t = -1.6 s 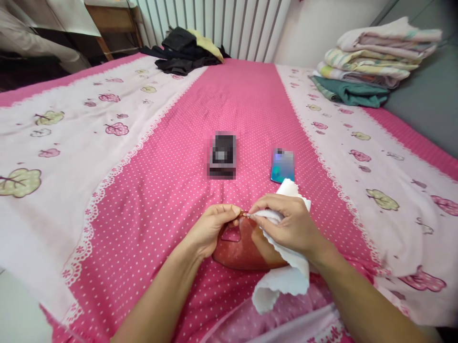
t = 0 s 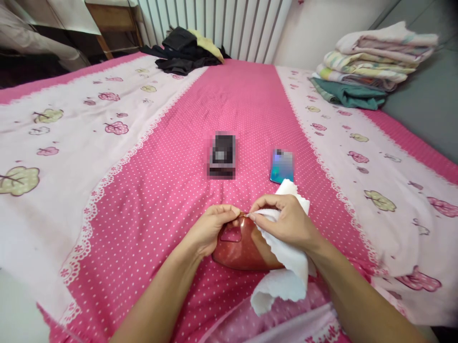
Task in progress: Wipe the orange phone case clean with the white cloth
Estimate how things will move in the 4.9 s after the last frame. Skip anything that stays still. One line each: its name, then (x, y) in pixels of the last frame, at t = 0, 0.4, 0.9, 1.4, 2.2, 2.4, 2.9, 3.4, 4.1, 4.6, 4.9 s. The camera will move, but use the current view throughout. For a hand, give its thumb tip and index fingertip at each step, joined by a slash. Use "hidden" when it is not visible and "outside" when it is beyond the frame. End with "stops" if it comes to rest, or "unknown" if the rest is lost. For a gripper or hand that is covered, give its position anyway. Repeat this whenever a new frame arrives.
translucent orange phone case: (246, 245) (246, 244) (247, 242) (246, 230) (247, 238) (248, 239) (249, 239) (249, 228) (250, 227) (252, 235) (251, 237)
white cloth: (286, 252) (286, 251) (284, 244) (284, 245) (283, 244) (283, 245) (283, 246) (282, 242) (280, 244) (287, 250) (288, 251)
left hand: (247, 210)/(239, 223) (246, 209)/(239, 225) (247, 209)/(241, 224) (243, 203)/(236, 215) (247, 208)/(243, 221) (249, 209)/(245, 220) (250, 210)/(245, 221) (243, 204)/(238, 215) (244, 202)/(238, 213) (252, 206)/(245, 216) (249, 206)/(247, 214)
right hand: (255, 215)/(252, 218) (247, 215)/(248, 217) (252, 210)/(254, 215) (255, 206)/(255, 209) (247, 212)/(250, 215) (249, 213)/(253, 216) (251, 214)/(258, 215) (265, 195)/(274, 198) (258, 198)/(250, 198) (256, 204)/(261, 216) (256, 204)/(256, 212)

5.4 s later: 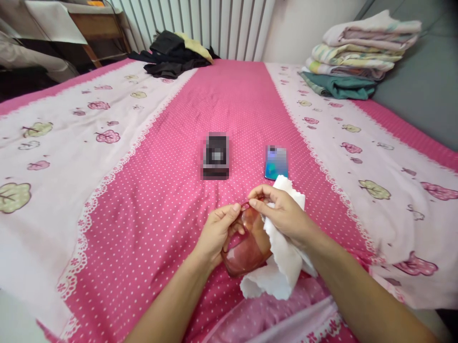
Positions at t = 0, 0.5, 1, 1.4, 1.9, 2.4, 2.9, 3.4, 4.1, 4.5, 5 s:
translucent orange phone case: (250, 241) (248, 237) (248, 238) (248, 238) (248, 231) (249, 225) (251, 220) (251, 220) (255, 220) (252, 220) (254, 217)
white cloth: (282, 248) (280, 246) (275, 249) (276, 249) (272, 246) (270, 243) (268, 245) (268, 244) (268, 249) (268, 244) (268, 249)
left hand: (244, 205)/(245, 220) (240, 202)/(241, 219) (240, 205)/(246, 226) (243, 207)/(248, 229) (240, 202)/(247, 223) (237, 202)/(245, 217) (238, 203)/(245, 218) (236, 203)/(244, 218) stops
right hand: (250, 201)/(250, 203) (260, 211)/(262, 205) (246, 212)/(244, 213) (247, 215)/(249, 215) (249, 208)/(248, 208) (254, 205)/(247, 204) (252, 206)/(243, 209) (252, 205)/(243, 208) (249, 210)/(239, 215) (251, 205)/(244, 207) (247, 210)/(240, 211)

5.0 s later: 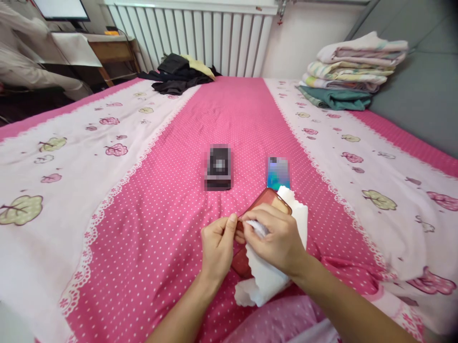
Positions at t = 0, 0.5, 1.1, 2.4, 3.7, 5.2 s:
translucent orange phone case: (258, 229) (259, 230) (255, 229) (252, 226) (246, 220) hidden
left hand: (238, 215)/(245, 230) (238, 215)/(243, 237) (241, 215)/(246, 233) (236, 209)/(240, 230) (226, 203)/(234, 218) unknown
right hand: (250, 221)/(243, 222) (248, 221)/(241, 225) (259, 213)/(252, 215) (250, 234)/(246, 239) (255, 211)/(253, 211) (242, 216)/(246, 232)

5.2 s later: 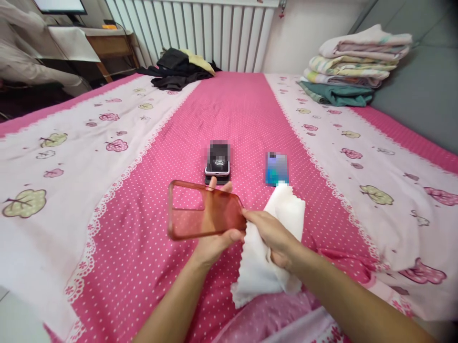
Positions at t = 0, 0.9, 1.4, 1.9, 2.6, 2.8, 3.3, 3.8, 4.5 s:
translucent orange phone case: hidden (193, 201) (201, 204) (217, 211) (216, 212) (219, 214) (228, 219) (219, 216) (224, 218)
white cloth: (269, 250) (274, 239) (271, 238) (264, 238) (274, 234) stops
right hand: (240, 210)/(243, 224) (257, 245)/(271, 247) (246, 242)/(249, 250) (252, 210)/(250, 212) (229, 238)/(218, 236) (233, 231)/(223, 229) (249, 210)/(239, 206) (243, 225)/(237, 227) (243, 212)/(242, 212)

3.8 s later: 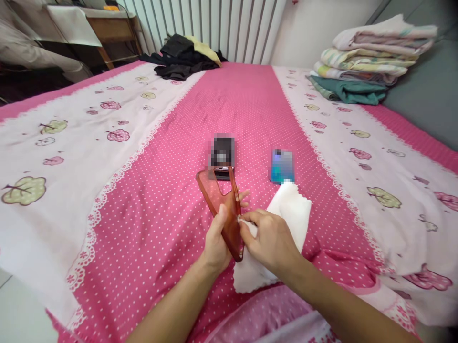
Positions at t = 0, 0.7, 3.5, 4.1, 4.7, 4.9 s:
translucent orange phone case: (223, 212) (228, 214) (247, 275) (251, 279) (247, 276) (246, 276)
white cloth: (279, 233) (279, 233) (290, 226) stops
left hand: (222, 200)/(243, 192) (236, 213)/(245, 191) (251, 229)/(261, 230) (261, 248)/(273, 230) (264, 239)/(260, 201) (264, 239)/(261, 199)
right hand: (246, 222)/(240, 224) (247, 209)/(246, 209) (250, 213)/(241, 210) (254, 217)/(256, 227) (259, 220)/(269, 225) (257, 220)/(267, 223)

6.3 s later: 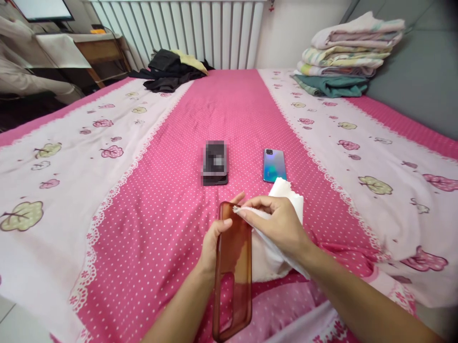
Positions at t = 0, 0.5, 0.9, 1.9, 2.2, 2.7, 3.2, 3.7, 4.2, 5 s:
translucent orange phone case: (233, 270) (242, 273) (239, 273) (223, 267) (232, 274) (224, 269) (236, 260) (230, 256) (225, 251) (233, 259)
white cloth: (275, 238) (280, 228) (281, 228) (273, 238) (282, 226) stops
left hand: (233, 219)/(243, 193) (247, 229)/(250, 201) (247, 230)/(251, 203) (221, 215)/(237, 195) (236, 225)/(247, 220) (227, 218)/(237, 195) (234, 222)/(237, 197) (233, 223)/(237, 195) (220, 216)/(225, 188) (233, 226)/(244, 202)
right hand: (240, 211)/(241, 213) (243, 212)/(248, 217) (247, 216)/(252, 216) (251, 206)/(256, 211) (246, 215)/(236, 216) (241, 216)/(230, 207) (242, 217)/(234, 202) (241, 214)/(228, 200) (244, 218)/(228, 210) (242, 214)/(231, 205)

